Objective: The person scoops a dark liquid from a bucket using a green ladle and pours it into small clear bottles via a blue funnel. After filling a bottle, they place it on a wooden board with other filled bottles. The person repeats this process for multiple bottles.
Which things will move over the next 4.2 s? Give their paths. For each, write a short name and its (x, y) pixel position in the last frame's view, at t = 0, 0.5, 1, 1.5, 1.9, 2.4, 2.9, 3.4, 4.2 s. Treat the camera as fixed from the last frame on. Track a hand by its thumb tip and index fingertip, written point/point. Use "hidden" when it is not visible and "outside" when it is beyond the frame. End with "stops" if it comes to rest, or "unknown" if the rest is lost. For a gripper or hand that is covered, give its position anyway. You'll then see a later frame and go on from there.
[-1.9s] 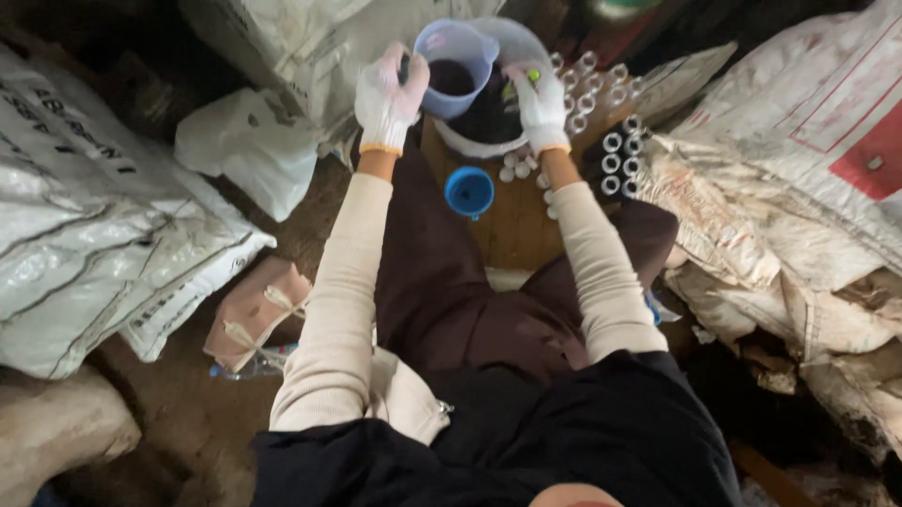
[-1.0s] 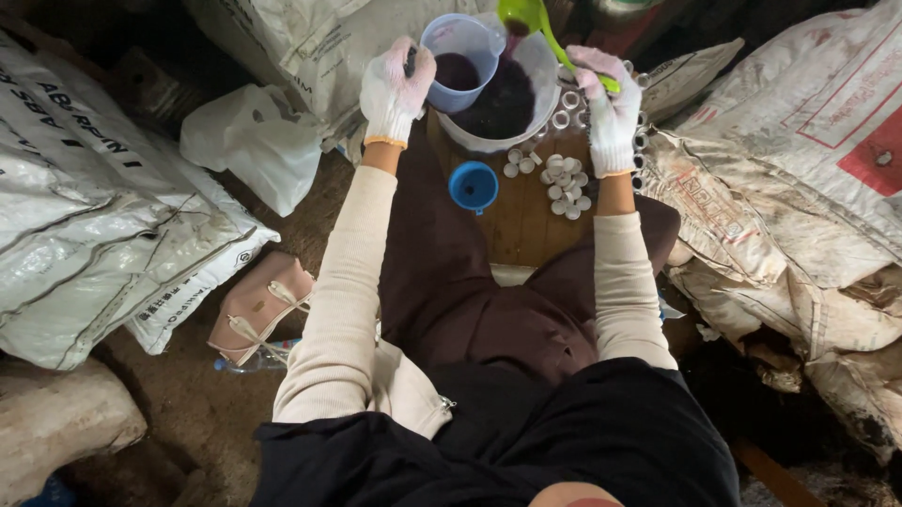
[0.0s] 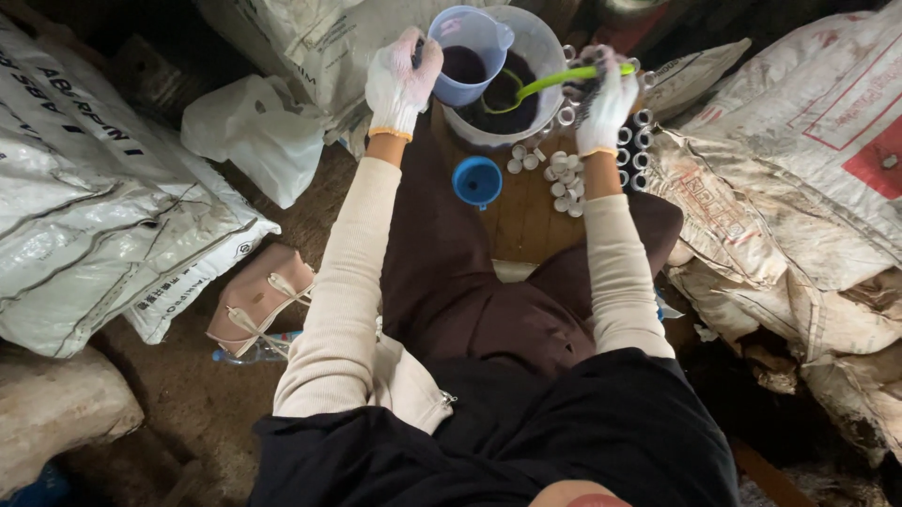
green ladle: (547, 80) (612, 31) (561, 15) (544, 16) (544, 12) (565, 10) (581, 19) (578, 29) (516, 66)
right hand: (612, 48)/(602, 52) (722, 6)/outside outside (626, 2)/outside (630, 3)/outside (634, 7)/outside (630, 29)/(628, 16) (642, 51)/(626, 39) (535, 54)/(528, 47)

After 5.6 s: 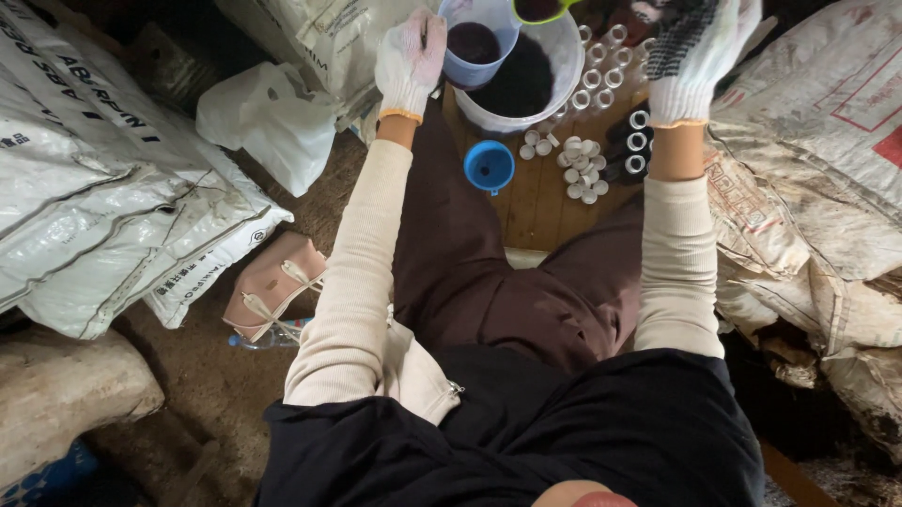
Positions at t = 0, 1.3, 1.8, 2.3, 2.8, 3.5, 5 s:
green ladle: (564, 4) (554, 11) (577, 34) (524, 55) (502, 81) (516, 80) (527, 84)
right hand: outside (638, 52)/(641, 44) (631, 29)/(620, 20) (527, 42)/(525, 37) (509, 62)/(505, 62) (526, 47)/(525, 62) (535, 51)/(538, 63)

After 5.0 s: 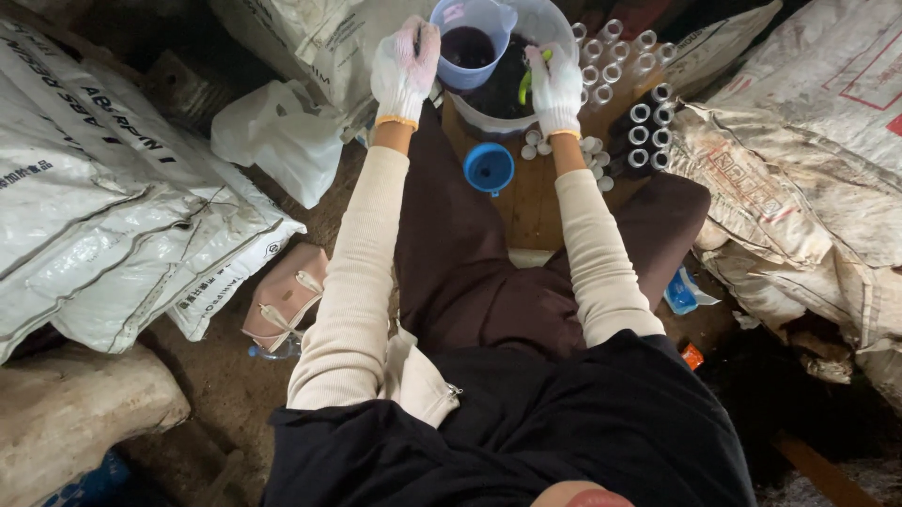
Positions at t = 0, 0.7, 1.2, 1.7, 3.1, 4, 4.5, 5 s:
green ladle: (526, 83) (531, 69) (531, 55) (527, 78) (527, 66) (528, 82) (531, 75) (545, 72)
right hand: (532, 50)/(537, 61) (547, 41)/(544, 48) (556, 44)/(550, 39) (552, 43)/(548, 48) (551, 49)/(546, 50) (538, 55)/(538, 62) (541, 54)/(538, 56) (606, 30)/(595, 38)

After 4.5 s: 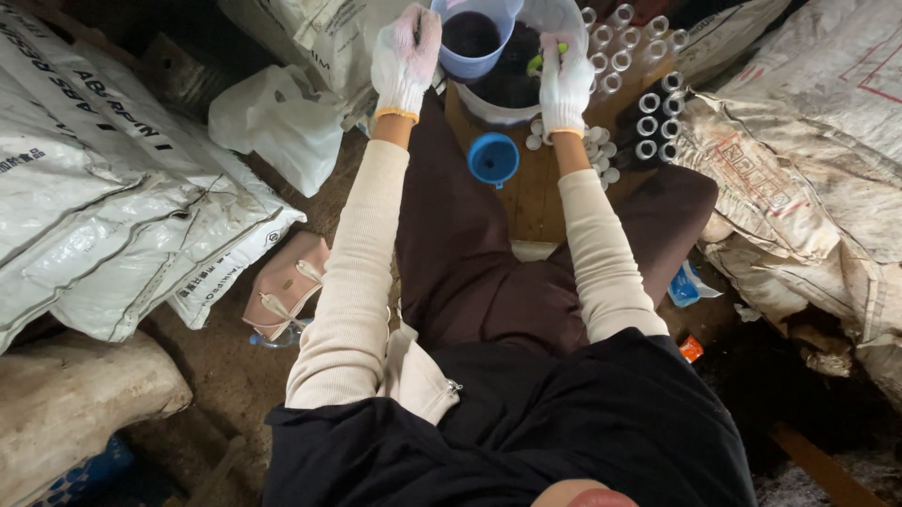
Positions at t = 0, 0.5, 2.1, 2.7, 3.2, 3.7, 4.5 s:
green ladle: (537, 62) (551, 59) hidden hidden hidden outside (534, 51)
left hand: (430, 14)/(431, 33) (433, 18)/(432, 28) (433, 7)/(431, 8) (433, 10)/(430, 25) stops
right hand: (547, 40)/(544, 42) (615, 15)/(604, 23) unknown

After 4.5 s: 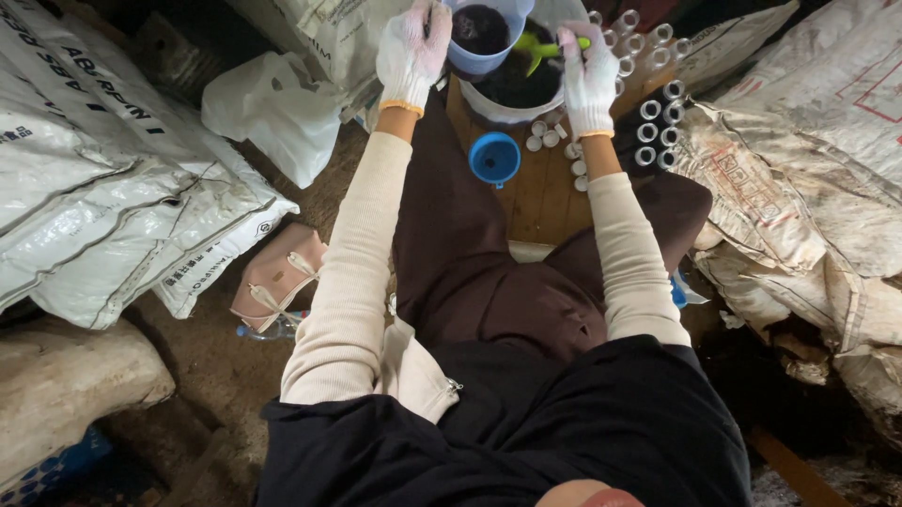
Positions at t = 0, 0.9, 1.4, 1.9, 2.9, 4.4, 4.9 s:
green ladle: (543, 49) (609, 9) outside outside (574, 23) (541, 50) (530, 49)
right hand: (561, 34)/(561, 26) outside unknown

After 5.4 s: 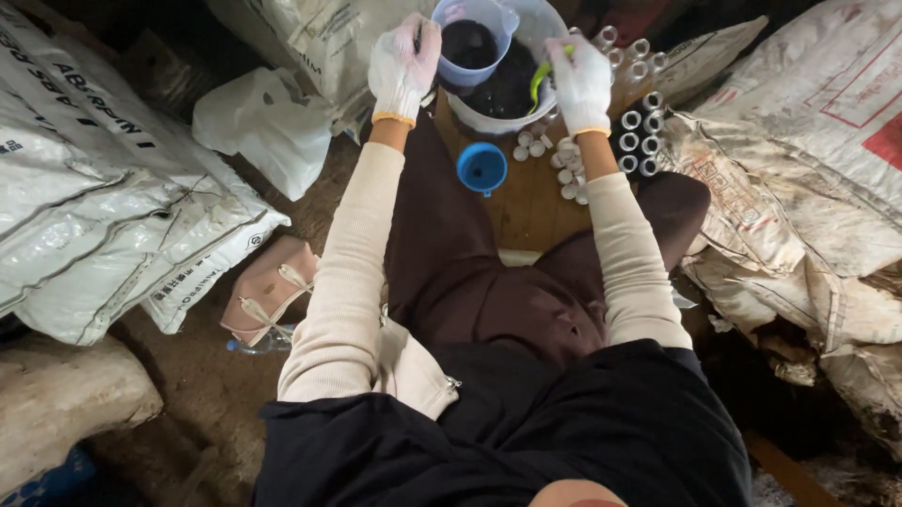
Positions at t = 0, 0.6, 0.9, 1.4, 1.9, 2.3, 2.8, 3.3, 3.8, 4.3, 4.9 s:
green ladle: (540, 75) (555, 24) (573, 30) (537, 54) (534, 90) (579, 64) (566, 23) (557, 17) (548, 24) (540, 51) (526, 84)
right hand: (551, 44)/(552, 49) (582, 45)/(582, 29) (594, 61)/(591, 42) (548, 54)/(548, 44) (591, 64)/(579, 64) (667, 33)/(662, 32) outside (626, 8)/(622, 13) (608, 93)/(598, 79) (556, 58)/(556, 46) (592, 70)/(589, 62)

